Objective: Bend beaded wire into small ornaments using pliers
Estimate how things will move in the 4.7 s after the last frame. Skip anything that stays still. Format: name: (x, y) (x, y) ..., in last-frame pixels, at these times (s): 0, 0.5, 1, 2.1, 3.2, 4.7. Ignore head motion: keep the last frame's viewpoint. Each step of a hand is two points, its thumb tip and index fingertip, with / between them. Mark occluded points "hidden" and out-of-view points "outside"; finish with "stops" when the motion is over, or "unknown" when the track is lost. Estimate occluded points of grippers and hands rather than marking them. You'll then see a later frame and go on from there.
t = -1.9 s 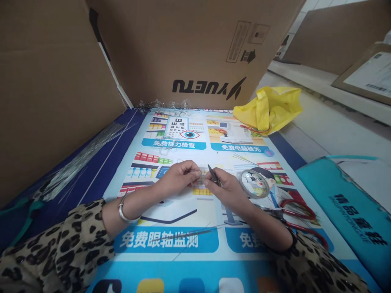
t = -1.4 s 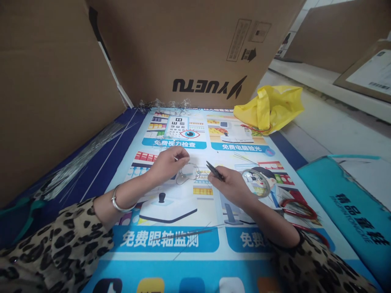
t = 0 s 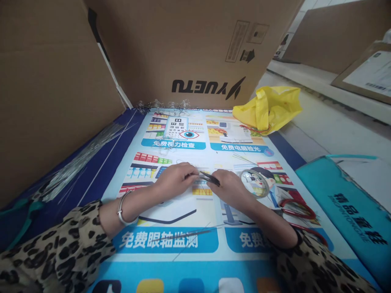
right hand: (210, 181)/(215, 186) (212, 182)/(216, 187) (213, 184)/(214, 187) (214, 185)/(219, 183) stops

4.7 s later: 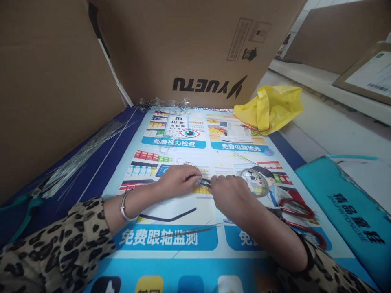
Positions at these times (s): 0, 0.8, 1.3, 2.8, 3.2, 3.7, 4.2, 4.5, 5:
needle-nose pliers with yellow handles: (208, 184) (209, 174) (208, 173) (207, 172) (207, 172) (203, 167) (213, 160) (216, 167) (203, 176)
beaded silver wire ornament: (201, 178) (203, 175) (200, 172) (196, 169) (197, 170) (196, 168) (196, 168) (196, 170) (189, 169)
left hand: (197, 177)/(201, 180) (198, 176)/(202, 178) (196, 174)/(202, 169) (188, 164)/(192, 166) (189, 166)/(192, 169) (193, 164)/(194, 169) (189, 157)/(193, 161) (191, 159)/(195, 159) (188, 153)/(187, 163)
right hand: (215, 186)/(217, 186) (213, 180)/(216, 179) (210, 179)/(215, 177) (208, 176)/(213, 177) (209, 178)/(214, 178) (204, 172)/(208, 169) (208, 161)/(203, 160) (207, 169)/(205, 171) (199, 180)/(198, 172)

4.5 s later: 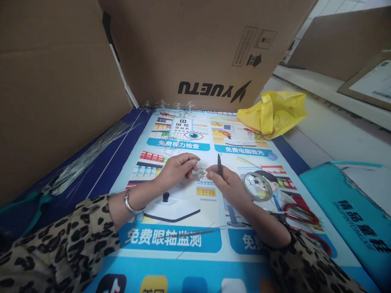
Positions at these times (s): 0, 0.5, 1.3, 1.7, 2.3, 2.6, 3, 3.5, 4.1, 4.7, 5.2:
needle-nose pliers with yellow handles: (221, 169) (207, 178) (207, 174) (204, 175) (203, 177) (204, 177) (204, 178) (203, 179) stops
left hand: (196, 161)/(200, 161) (193, 155)/(192, 165) (195, 157)/(193, 166) (195, 157)/(193, 167) (196, 157)/(193, 166) (196, 157)/(194, 167) (196, 159)/(193, 168) stops
right hand: (212, 171)/(209, 173) (204, 182)/(202, 174) (206, 178)/(206, 167) (206, 179)/(205, 168) stops

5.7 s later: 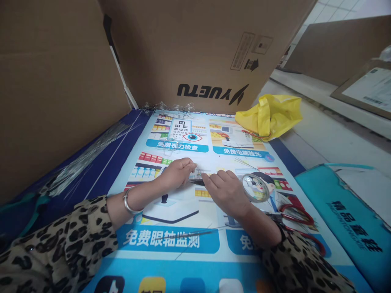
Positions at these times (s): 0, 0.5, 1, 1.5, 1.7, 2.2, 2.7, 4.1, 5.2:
needle-nose pliers with yellow handles: (201, 182) (199, 187) (201, 187) (202, 180) (198, 184) (195, 186) (195, 186) (202, 191) (209, 179)
right hand: (208, 182)/(204, 176) (199, 190)/(200, 185) (198, 191)/(199, 189) (204, 183)/(203, 176) (205, 185)/(200, 178) (203, 186)/(198, 179) (203, 186)/(198, 180) (200, 200)/(208, 203) (204, 182)/(206, 186)

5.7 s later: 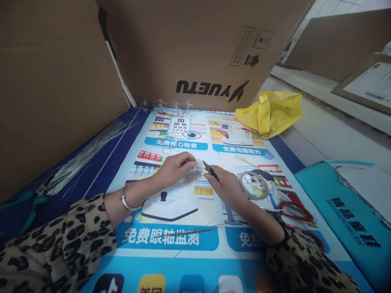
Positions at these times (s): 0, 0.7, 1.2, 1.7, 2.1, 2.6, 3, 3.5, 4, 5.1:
needle-nose pliers with yellow handles: (211, 172) (221, 162) (225, 160) (227, 158) (215, 162) (210, 164) (212, 162) (217, 161) (218, 162) (215, 169)
left hand: (194, 164)/(195, 165) (192, 160)/(192, 164) (191, 163)/(193, 165) (189, 163)/(192, 164) (190, 164)/(192, 166) (190, 167)/(192, 169) (193, 172)/(194, 172) (203, 169)/(199, 168) (199, 167)/(199, 167) (192, 160)/(191, 159)
right hand: (207, 174)/(208, 174) (216, 165)/(211, 160) (217, 164)/(214, 161) (220, 163)/(216, 161) (212, 166)/(209, 161) (211, 168)/(208, 167) (213, 168)/(209, 166) (215, 167)/(212, 165) (215, 167)/(212, 165) (211, 172)/(212, 175)

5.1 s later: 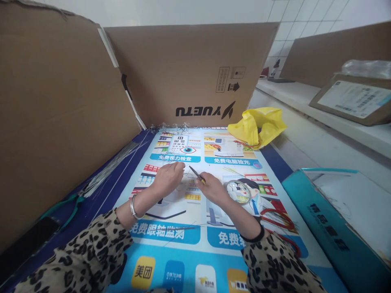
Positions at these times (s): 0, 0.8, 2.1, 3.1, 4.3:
left hand: (181, 171)/(181, 170) (175, 168)/(177, 169) (179, 174)/(180, 175) (183, 173)/(184, 172) (186, 179)/(184, 184)

